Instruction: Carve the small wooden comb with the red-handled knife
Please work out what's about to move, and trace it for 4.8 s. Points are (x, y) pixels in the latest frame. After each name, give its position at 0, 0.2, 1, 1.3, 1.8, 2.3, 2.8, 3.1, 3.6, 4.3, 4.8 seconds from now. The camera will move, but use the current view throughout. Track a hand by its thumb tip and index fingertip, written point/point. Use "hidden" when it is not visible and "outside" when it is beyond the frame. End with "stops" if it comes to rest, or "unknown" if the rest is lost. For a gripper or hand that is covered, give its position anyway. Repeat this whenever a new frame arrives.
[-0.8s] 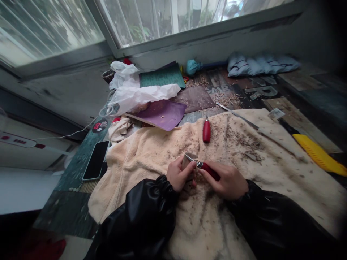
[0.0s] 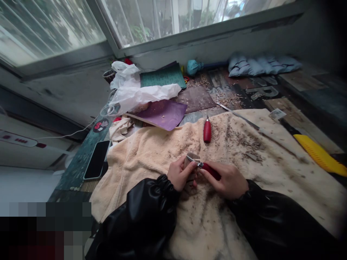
red-handled carving knife: (207, 168) (206, 168) (206, 168) (206, 167) (207, 168) (207, 168) (207, 169) (209, 163) (209, 163) (211, 163) (228, 170)
left hand: (196, 162)/(194, 166) (196, 161)/(195, 166) (196, 162)/(194, 165) (197, 162)/(195, 165) (197, 162)/(193, 165) (197, 162)/(192, 164) (198, 162)/(193, 164) (198, 162)/(193, 163) (199, 165)/(193, 164) (195, 168)/(194, 162) (179, 170)/(188, 155)
right hand: (203, 171)/(201, 167) (203, 171)/(202, 166) (202, 171)/(201, 168) (203, 170)/(202, 164) (203, 171)/(201, 165) (204, 170)/(203, 166) (203, 171)/(201, 168) (205, 168)/(205, 163) (205, 166)/(205, 163) (206, 166)/(206, 160) (220, 175)/(219, 159)

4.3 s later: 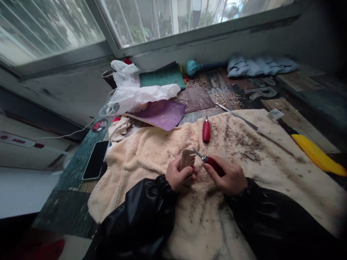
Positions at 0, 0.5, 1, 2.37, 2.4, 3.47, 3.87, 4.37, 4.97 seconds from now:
small wooden comb: (187, 162) (182, 163) (185, 160) (184, 173) (185, 174) (190, 177) stops
red-handled carving knife: (210, 162) (227, 170) (217, 166) (212, 182) (212, 184) (210, 186) (209, 184) (209, 185) (208, 187)
left hand: (195, 167)/(194, 162) (178, 170)/(187, 154) (187, 172)/(189, 151) (196, 191)/(190, 160) (198, 194)/(191, 161) (207, 191)/(192, 178) (205, 185)/(189, 180) (206, 186)/(188, 180) (206, 188)/(189, 182)
right hand: (206, 166)/(205, 159) (219, 175)/(218, 158) (210, 173)/(213, 157) (207, 188)/(206, 183) (207, 190)/(207, 185) (202, 191)/(215, 193) (202, 188)/(216, 193) (202, 190)/(214, 193) (202, 191)/(213, 194)

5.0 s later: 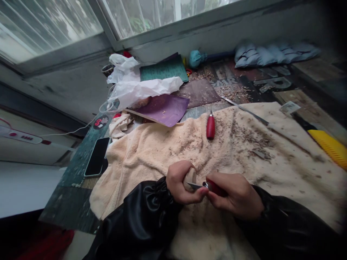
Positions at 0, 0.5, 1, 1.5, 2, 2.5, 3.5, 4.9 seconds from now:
small wooden comb: (190, 178) (190, 178) (190, 177) (187, 176) (190, 180) (193, 177) (188, 178) (192, 170)
red-handled carving knife: (211, 187) (212, 181) (213, 182) (214, 180) (212, 177) (214, 185) (214, 178) (219, 167)
left hand: (210, 189)/(191, 182) (208, 183)/(191, 181) (209, 186)/(190, 181) (210, 183)/(190, 180) (213, 186)/(194, 183) (214, 194)/(196, 180) (211, 188)/(192, 182) (202, 179)/(199, 154)
right hand: (205, 191)/(217, 195) (205, 185)/(217, 190) (206, 188)/(220, 193) (206, 184)/(217, 188) (206, 180)/(218, 185) (204, 191)/(220, 194) (208, 182)/(215, 184) (214, 168)/(212, 169)

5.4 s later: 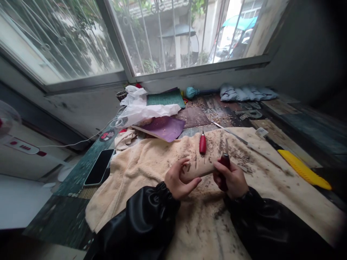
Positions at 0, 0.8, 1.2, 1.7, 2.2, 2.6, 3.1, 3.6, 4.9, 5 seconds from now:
small wooden comb: (198, 171) (184, 163) (180, 166) (182, 181) (184, 188) (187, 186) stops
red-handled carving knife: (226, 163) (214, 168) (207, 170) (206, 184) (200, 195) (202, 195) (202, 195) (202, 195) (202, 192) (203, 191)
left hand: (198, 180)/(189, 160) (174, 161)/(173, 153) (176, 165)/(181, 164) (194, 191)/(189, 179) (202, 202)/(189, 187) (204, 203)/(193, 181) (204, 203)/(193, 182) (201, 205)/(191, 185) (198, 197)/(191, 184) (198, 196)/(191, 184)
right hand: (214, 163)/(216, 162) (206, 169)/(204, 168) (201, 173)/(201, 168) (201, 188)/(203, 187) (197, 203)/(200, 201) (198, 201)/(204, 203) (198, 201)/(206, 203) (197, 201)/(206, 204) (197, 198)/(204, 199) (196, 197)/(204, 198)

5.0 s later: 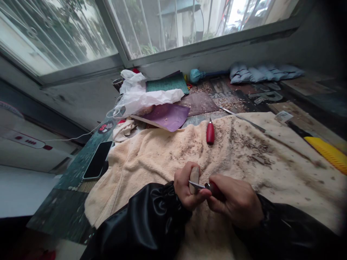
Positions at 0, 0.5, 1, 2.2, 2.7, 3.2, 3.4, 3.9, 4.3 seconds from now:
red-handled carving knife: (213, 188) (212, 187) (213, 186) (215, 186) (216, 185) (216, 187) (219, 184) stops
left hand: (208, 195)/(197, 179) (210, 193)/(197, 180) (210, 192)/(197, 181) (213, 192)/(198, 182) (212, 190)/(200, 181) (214, 194)/(198, 180) (213, 189)/(198, 178) (213, 190)/(200, 179) (211, 192)/(199, 176)
right hand: (204, 196)/(214, 195) (204, 193)/(215, 196) (205, 193)/(217, 196) (208, 190)/(218, 193) (208, 191)/(221, 194) (209, 190)/(222, 194) (211, 188)/(226, 193) stops

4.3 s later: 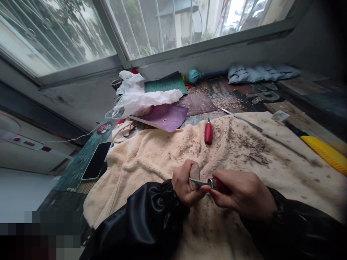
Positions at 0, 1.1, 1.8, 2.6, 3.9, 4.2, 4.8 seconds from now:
red-handled carving knife: (216, 183) (217, 179) (217, 179) (218, 175) (221, 183) (220, 187) (219, 185)
left hand: (209, 191)/(197, 175) (211, 183)/(199, 179) (208, 181)/(197, 178) (207, 178)/(197, 179) (215, 192)/(199, 180) (218, 197)/(199, 178) (215, 192)/(198, 177)
right hand: (208, 189)/(224, 193) (209, 183)/(225, 189) (208, 181)/(224, 188) (209, 180)/(222, 185) (215, 190)/(230, 193) (218, 186)/(226, 193) (218, 182)/(227, 194)

